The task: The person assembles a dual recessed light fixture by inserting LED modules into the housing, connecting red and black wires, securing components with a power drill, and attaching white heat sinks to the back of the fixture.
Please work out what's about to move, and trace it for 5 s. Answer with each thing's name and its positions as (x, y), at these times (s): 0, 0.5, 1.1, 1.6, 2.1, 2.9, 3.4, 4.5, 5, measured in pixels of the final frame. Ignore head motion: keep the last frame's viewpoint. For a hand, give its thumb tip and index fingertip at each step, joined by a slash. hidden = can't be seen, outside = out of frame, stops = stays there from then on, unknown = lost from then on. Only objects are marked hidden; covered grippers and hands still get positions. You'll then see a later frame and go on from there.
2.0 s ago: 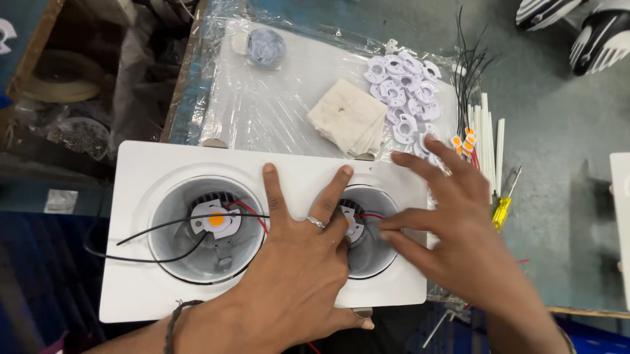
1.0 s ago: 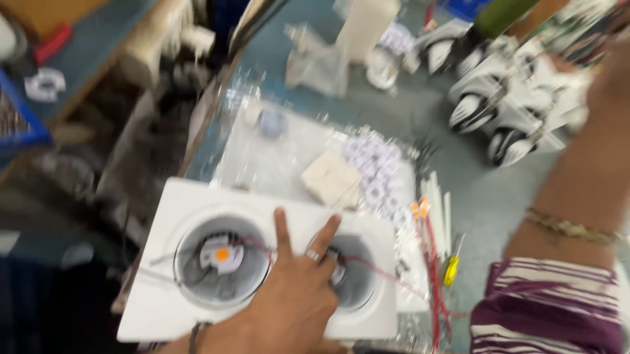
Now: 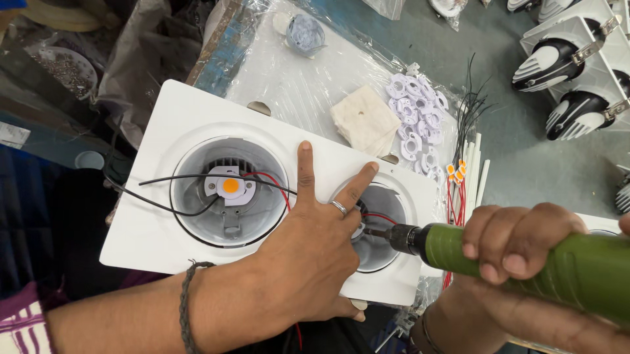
white dual recessed light fixture: (285, 199) (287, 190) (283, 187) (275, 192) (266, 193) (252, 195) (248, 177) (231, 174) (213, 181)
green electric screwdriver: (512, 258) (505, 247) (483, 257) (490, 220) (500, 188) (535, 163) hidden hidden (533, 91)
left hand: (350, 326)/(315, 262) (350, 319)/(317, 257) (346, 313)/(310, 252) (341, 305)/(305, 239) (337, 294)/(308, 228) (327, 293)/(310, 218) (272, 246)/(295, 212) (221, 218)/(240, 175) (182, 221)/(198, 203)
right hand: (620, 297)/(529, 266) (614, 319)/(527, 243) (543, 264)/(556, 236) (600, 243)/(582, 206) (581, 169)/(568, 150) (624, 180)/(609, 121) (391, 184)/(392, 179) (392, 196)/(393, 194) (394, 192)/(395, 188)

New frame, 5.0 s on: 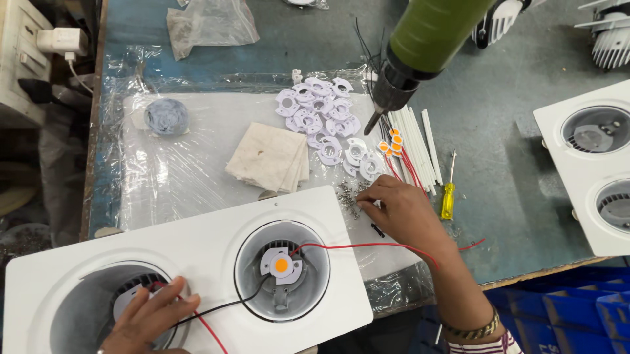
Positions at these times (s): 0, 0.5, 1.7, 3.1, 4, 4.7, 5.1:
white dual recessed light fixture: (197, 285) (211, 295) (223, 285) (205, 285) (218, 296) (232, 308) (230, 299)
green electric screwdriver: (433, 34) hidden outside (428, 227) (434, 200) hidden hidden
left hand: (185, 341)/(193, 314) outside/(218, 336) (261, 340)/(248, 315) (240, 351)/(230, 336) (295, 254)/(277, 181) (290, 237)/(274, 202) (266, 237)/(278, 190)
right hand: (362, 204)/(362, 199) (377, 211)/(374, 200) outside (423, 235)/(407, 251) (528, 262)/(414, 203) (429, 281)/(411, 240) (285, 249)/(304, 237)

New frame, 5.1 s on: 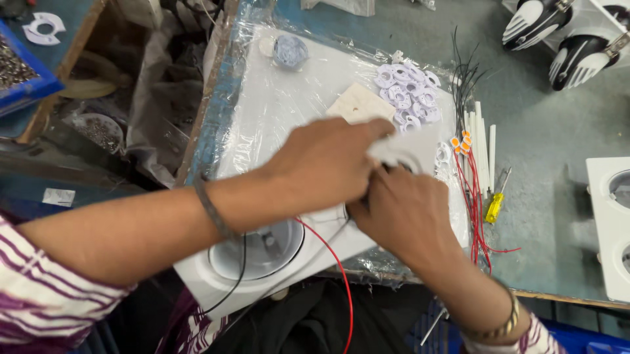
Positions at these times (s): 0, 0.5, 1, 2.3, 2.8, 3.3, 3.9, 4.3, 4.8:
white dual recessed light fixture: (310, 211) (285, 168) (287, 132) (334, 212) (323, 215) (319, 212) (318, 208) (306, 193) (291, 180)
left hand: (362, 166)/(380, 131) (345, 118)/(326, 90) (353, 114)/(313, 122) (387, 165)/(364, 160) (378, 169)/(357, 165) (375, 169)/(352, 164) (370, 157)/(345, 153) (355, 138)/(330, 133) (333, 120)/(309, 118)
right hand: (356, 192)/(376, 187) (382, 158)/(375, 147) (384, 112)/(382, 107) (463, 270)/(465, 263) (392, 205)/(379, 199) (384, 212)/(369, 203) (377, 208)/(368, 199) (372, 201)/(367, 178) (343, 233)/(343, 233)

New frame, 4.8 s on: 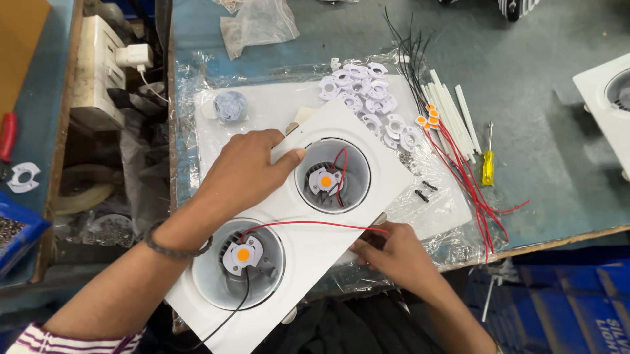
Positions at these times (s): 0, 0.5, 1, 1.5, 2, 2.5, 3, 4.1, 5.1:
white dual recessed light fixture: (287, 221) (287, 215) (284, 216) (302, 221) (323, 235) (324, 220) (299, 221) (282, 233) (280, 226)
left hand: (300, 155)/(281, 160) (296, 150)/(277, 156) (293, 151)/(273, 156) (314, 165)/(293, 154) (287, 218)/(274, 223) (274, 195)/(278, 182) (238, 208)/(230, 194) (242, 212)/(240, 212) (242, 207)/(238, 206)
right hand: (357, 247)/(360, 245) (371, 324)/(373, 322) (343, 234)/(350, 222) (434, 255)/(442, 246) (374, 280)/(361, 263) (301, 259)/(289, 251) (377, 230)/(336, 211) (311, 254)/(305, 243) (308, 250)/(299, 246)

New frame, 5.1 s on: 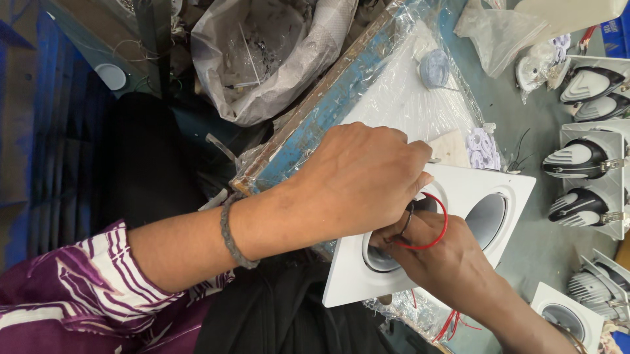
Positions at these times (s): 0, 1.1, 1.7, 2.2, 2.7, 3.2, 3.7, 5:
white dual recessed light fixture: (438, 228) (437, 208) (441, 217) (444, 220) (400, 167) (382, 167) (418, 222) (443, 184)
left hand: (424, 181)/(403, 168) (409, 150)/(396, 137) (407, 156)/(398, 132) (399, 158)/(393, 137) (340, 101)/(331, 105) (319, 97)/(322, 92) (347, 154)/(351, 130) (349, 272)/(346, 274)
right hand: (385, 244)/(388, 236) (445, 285)/(440, 268) (351, 288)/(352, 295) (353, 313)/(354, 304) (361, 233)/(364, 221) (343, 233)/(364, 225) (317, 239)/(308, 232) (344, 297)/(329, 298)

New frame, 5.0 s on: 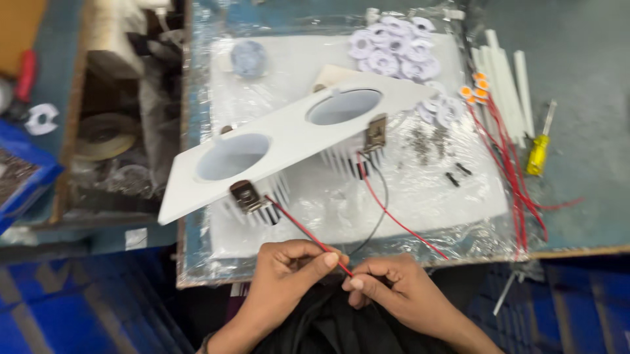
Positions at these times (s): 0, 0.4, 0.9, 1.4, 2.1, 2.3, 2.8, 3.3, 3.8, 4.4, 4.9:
white wire sleeve tube: (525, 93) (525, 93) (525, 84) (524, 73) (438, 237) (429, 240) (425, 233) (416, 234) (435, 225) (462, 221) (358, 227)
left hand: (330, 259)/(337, 259) (320, 256)/(324, 258) (318, 250)/(322, 251) (324, 251)/(325, 247) (328, 217)/(325, 208) (335, 217)/(332, 207) (348, 227)/(347, 217) (352, 222)/(350, 214) (378, 215)/(379, 210) (333, 174)/(364, 181) (304, 219)/(339, 234)
right hand: (354, 279)/(347, 288) (597, 58)/(583, 66) (495, 22)/(503, 32) (524, 13)/(516, 18) (431, 248)/(434, 233) (425, 249)/(424, 234) (421, 241)/(421, 228) (415, 239)/(412, 229) (428, 234)/(427, 216) (464, 224)/(458, 212) (323, 211)/(316, 199)

